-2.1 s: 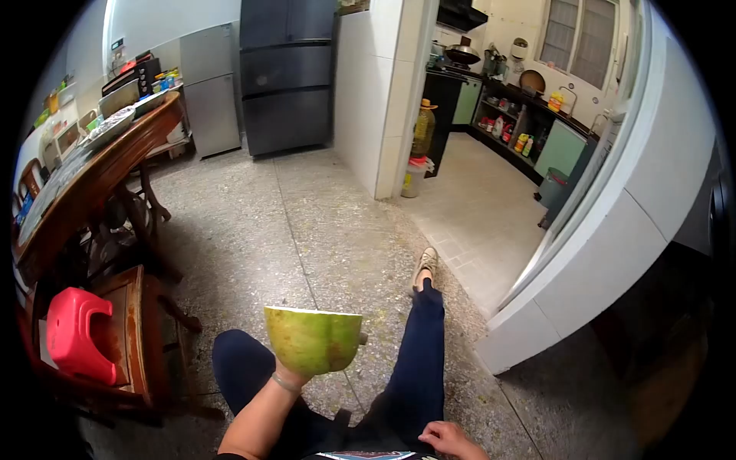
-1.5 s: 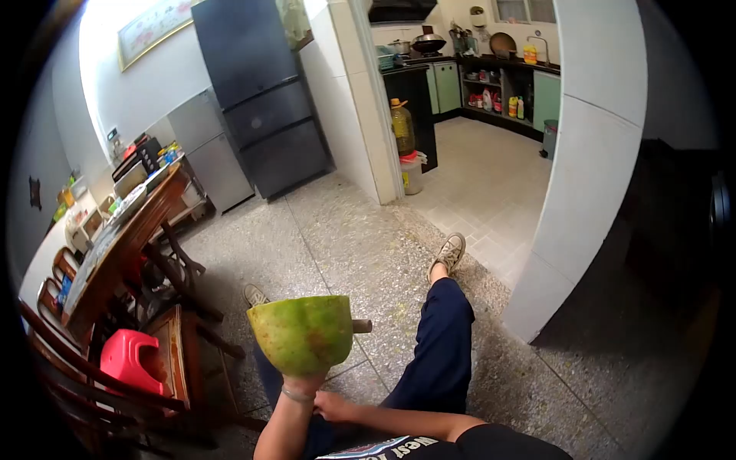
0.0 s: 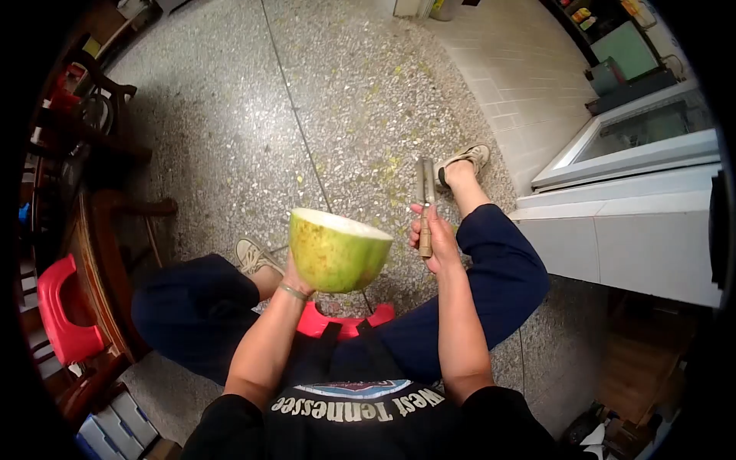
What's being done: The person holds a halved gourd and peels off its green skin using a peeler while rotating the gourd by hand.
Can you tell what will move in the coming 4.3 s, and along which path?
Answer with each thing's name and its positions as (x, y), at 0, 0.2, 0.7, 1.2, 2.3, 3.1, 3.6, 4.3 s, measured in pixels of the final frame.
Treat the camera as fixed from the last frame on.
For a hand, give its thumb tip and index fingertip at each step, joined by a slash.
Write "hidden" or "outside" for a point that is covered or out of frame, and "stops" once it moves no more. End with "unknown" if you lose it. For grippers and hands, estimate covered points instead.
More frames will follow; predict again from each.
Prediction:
halved green gourd: (338, 251) (332, 243) (344, 233) (330, 230) (323, 265) (324, 269) (321, 260) (314, 240)
metal peeler with wooden handle: (425, 202) (405, 205) (402, 198) (409, 199) (353, 234) (358, 241) (351, 247) (339, 229)
left hand: (297, 227)/(333, 223) (280, 218)/(320, 211) (292, 244)/(328, 229) (284, 234)/(317, 219) (322, 280)/(308, 239) (322, 279)/(304, 242) (316, 263)/(301, 235) (294, 232)/(293, 219)
right hand: (424, 211)/(412, 216) (400, 212)/(392, 213) (385, 222)/(386, 210) (402, 211)/(394, 204) (351, 262)/(348, 251) (362, 260)/(370, 249) (344, 260)/(351, 261) (338, 253)/(344, 246)

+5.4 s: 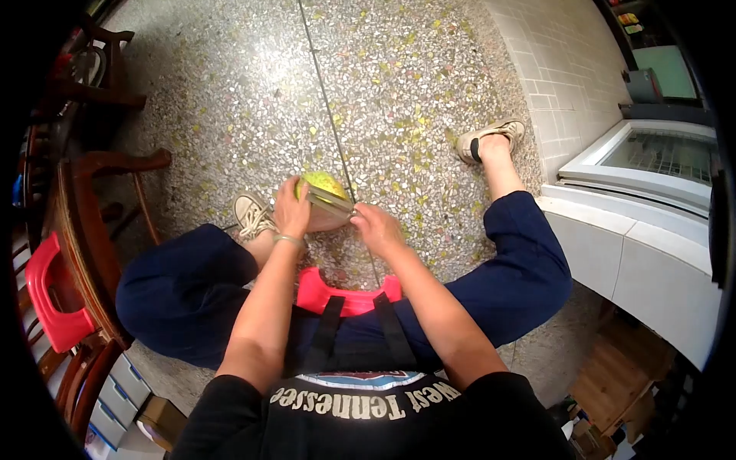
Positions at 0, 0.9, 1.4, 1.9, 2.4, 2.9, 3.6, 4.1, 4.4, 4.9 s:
metal peeler with wooden handle: (335, 204) (327, 201) (352, 199) (347, 199) (349, 200) (346, 191) (377, 211) (349, 203) (334, 196) (345, 198)
left hand: (303, 185)/(296, 177) (291, 189)/(291, 179) (302, 185)/(299, 175) (301, 187)/(299, 178) (302, 185)/(298, 177) (304, 183)/(298, 173) (280, 194)/(282, 188) (302, 192)/(292, 179) stops
right hand: (354, 218)/(357, 207) (342, 213)/(352, 210) (364, 210)/(372, 205) (352, 219)/(365, 219) (352, 219)/(364, 222) (349, 209)/(361, 212) (366, 214)/(365, 227) (359, 222)/(368, 222) (344, 217)/(359, 216) (356, 218)/(369, 215)

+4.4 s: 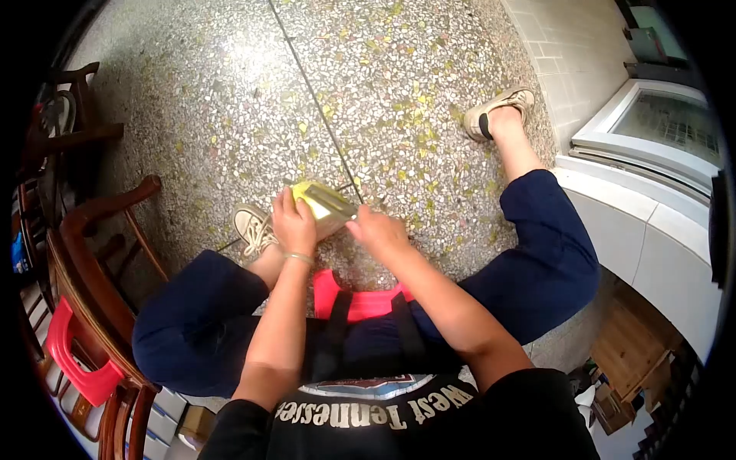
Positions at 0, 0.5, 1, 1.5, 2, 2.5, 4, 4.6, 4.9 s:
metal peeler with wooden handle: (335, 204) (348, 201) (330, 198) (338, 201) (323, 187) (337, 206) (322, 176) (325, 201) (315, 182)
right hand: (350, 225)/(365, 221) (362, 223)/(376, 217) (361, 203)/(360, 200) (370, 210)/(370, 205) (344, 196)/(338, 189) (366, 224)/(365, 215) (346, 185)/(344, 182) (357, 209)/(354, 208) (346, 186)/(347, 184)

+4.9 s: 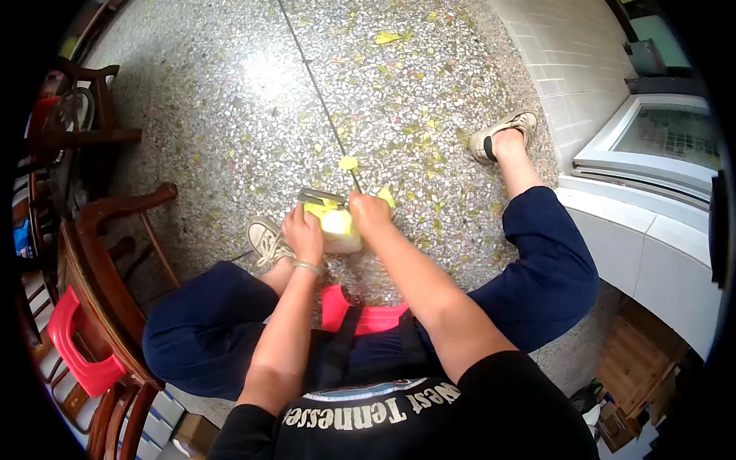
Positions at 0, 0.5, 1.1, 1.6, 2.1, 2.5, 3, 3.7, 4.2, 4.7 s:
halved green gourd: (335, 227) (339, 226) (336, 224) (334, 229) (337, 230) (340, 231) (346, 233) (347, 229) (355, 228) (342, 228)
metal peeler with wooden handle: (329, 199) (364, 217) (353, 207) (384, 216) (339, 219) (374, 192) (351, 234) (351, 227) (374, 214) (345, 230)
left hand: (306, 213)/(299, 203) (313, 217)/(309, 203) (307, 211)/(306, 200) (305, 221)/(293, 211) (306, 222)/(295, 216) (319, 228)/(306, 217) (314, 225)/(304, 219) (319, 222)/(307, 216) (330, 217)/(315, 207) (304, 226)/(300, 220)
right hand: (358, 204)/(359, 203) (376, 232)/(376, 226) (361, 214)/(364, 216) (381, 230)/(385, 229) (368, 227)/(369, 225) (388, 209)/(394, 208) (376, 246)/(376, 242) (379, 243)/(377, 236) (397, 223)/(394, 220) (376, 238)/(372, 234)

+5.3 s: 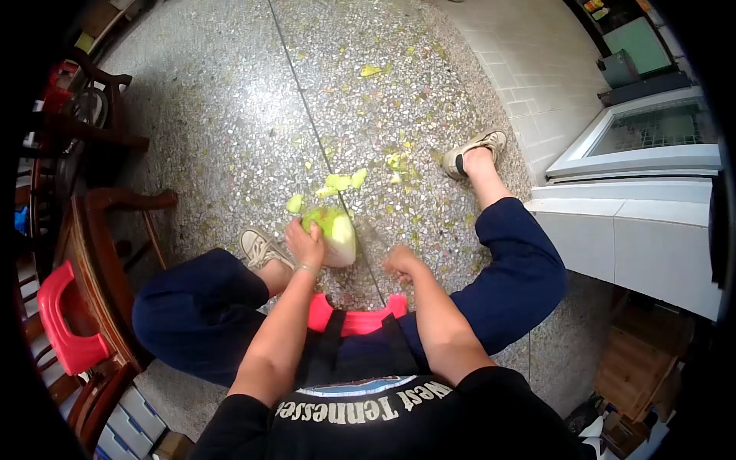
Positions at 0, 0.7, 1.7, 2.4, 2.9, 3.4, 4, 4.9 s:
halved green gourd: (331, 236) (336, 232) (327, 232) (330, 236) (330, 235) (338, 235) (341, 234) (351, 232)
metal peeler with wooden handle: (376, 244) (352, 217) (353, 226) (348, 219) (365, 216) (344, 231) (377, 226) (363, 225)
left hand: (314, 223)/(299, 214) (339, 229)/(304, 214) (319, 226)/(290, 220) (324, 237)/(297, 217) (311, 221)/(296, 218) (317, 219)/(305, 217) (318, 219)/(310, 214) (333, 213)/(325, 208)
right hand: (385, 264)/(387, 263) (372, 231)/(370, 227) (367, 246)/(366, 242) (369, 239)/(366, 236) (375, 234)/(374, 229) (370, 241)/(367, 237) (390, 244)/(390, 239) (379, 235)/(379, 231)

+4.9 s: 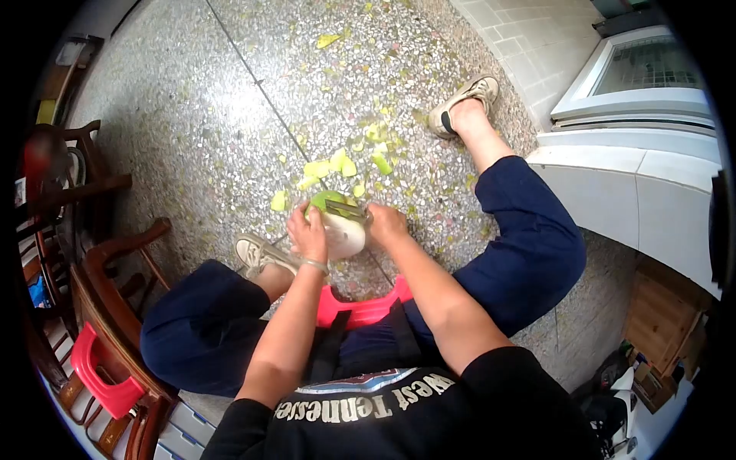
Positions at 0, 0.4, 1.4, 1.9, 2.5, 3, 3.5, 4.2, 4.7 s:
halved green gourd: (337, 224) (327, 226) (322, 225) (321, 228) (323, 229) (331, 226) (323, 231) (324, 227) (330, 239)
metal peeler with wooden handle: (350, 212) (363, 219) (358, 215) (330, 212) (351, 208) (343, 206) (361, 218) (356, 216) (334, 215)
left hand: (312, 209)/(305, 204) (292, 219)/(285, 215) (319, 220)/(285, 211) (315, 221)/(285, 219) (320, 229)/(287, 221) (336, 229)/(295, 214) (317, 233)/(286, 222) (320, 226)/(287, 214) (338, 248)/(297, 227)
right hand: (370, 219)/(368, 215) (380, 237)/(380, 233) (368, 231)/(366, 225) (359, 224)/(357, 219) (364, 219)/(365, 216) (366, 221)/(363, 218) (370, 229)/(370, 229) (369, 235)/(368, 235) (362, 229)/(360, 227)

